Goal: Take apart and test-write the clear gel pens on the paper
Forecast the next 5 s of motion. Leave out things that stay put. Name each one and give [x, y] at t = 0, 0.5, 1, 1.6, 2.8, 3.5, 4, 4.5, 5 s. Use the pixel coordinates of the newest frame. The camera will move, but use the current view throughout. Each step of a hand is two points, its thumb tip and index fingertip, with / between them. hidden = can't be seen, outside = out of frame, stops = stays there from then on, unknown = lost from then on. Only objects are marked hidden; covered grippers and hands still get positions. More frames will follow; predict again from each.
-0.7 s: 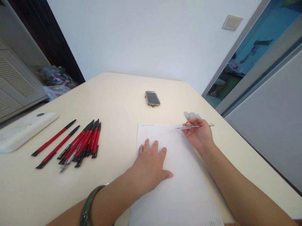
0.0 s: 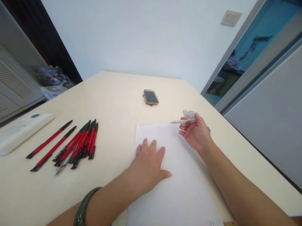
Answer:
clear gel pen: [188, 122] [205, 126] [206, 124] [200, 116] [185, 119] [186, 119] [187, 119] [187, 118] [186, 121]
right hand: [195, 115]/[184, 118] [227, 113]/[207, 114] [233, 113]/[209, 115] [204, 114]/[204, 112] [189, 125]/[191, 126] [192, 125]/[194, 127] [193, 125]/[196, 127] [190, 122]/[197, 125] [166, 144]/[168, 148]

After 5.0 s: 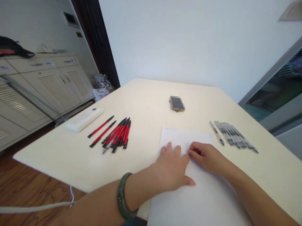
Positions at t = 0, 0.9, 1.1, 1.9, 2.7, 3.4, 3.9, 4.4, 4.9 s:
clear gel pen: [109, 144] [111, 136] [111, 137] [196, 146] [193, 162] [191, 161] stops
left hand: [199, 184]/[190, 156] [113, 142]/[107, 146] [113, 141]/[106, 147] [194, 150]/[186, 155] [184, 134]/[188, 139] [185, 135]/[188, 140] [184, 134]/[185, 139] stops
right hand: [191, 152]/[193, 157] [190, 151]/[195, 156] [190, 150]/[194, 156] [199, 139]/[194, 141] [190, 151]/[181, 155] [188, 157]/[188, 164] [190, 150]/[183, 157] [189, 152]/[186, 158] [190, 151]/[187, 158]

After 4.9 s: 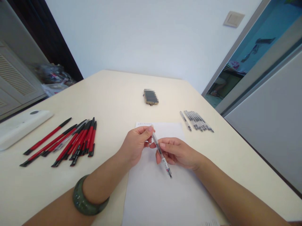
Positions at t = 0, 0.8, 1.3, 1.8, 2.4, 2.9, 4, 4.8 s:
clear gel pen: [161, 154] [163, 153] [160, 151] [160, 151] [161, 147] [162, 146] [160, 147] [161, 149]
translucent pen grip section: hidden hidden hidden hidden hidden [150, 128] [144, 122] [140, 120]
left hand: [154, 127]/[155, 134] [153, 127]/[155, 133] [151, 125]/[153, 131] [151, 124]/[152, 130] [154, 127]/[158, 129] [154, 128]/[154, 133] [144, 121]/[149, 122] [137, 116]/[143, 117]

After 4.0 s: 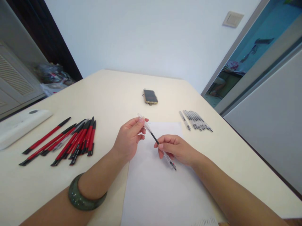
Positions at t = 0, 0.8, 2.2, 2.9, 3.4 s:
clear gel pen: [159, 146] [160, 149] [165, 140] [164, 140] [163, 143]
translucent pen grip section: [143, 121] [139, 120] hidden hidden [146, 148]
left hand: [143, 120]/[148, 121] [136, 115]/[142, 117] [151, 139]/[143, 146] [151, 142]/[140, 148] [149, 134]/[148, 139]
right hand: [159, 147]/[155, 148] [159, 148]/[155, 150] [165, 137]/[161, 138] [163, 137]/[160, 139] [162, 140]/[159, 142]

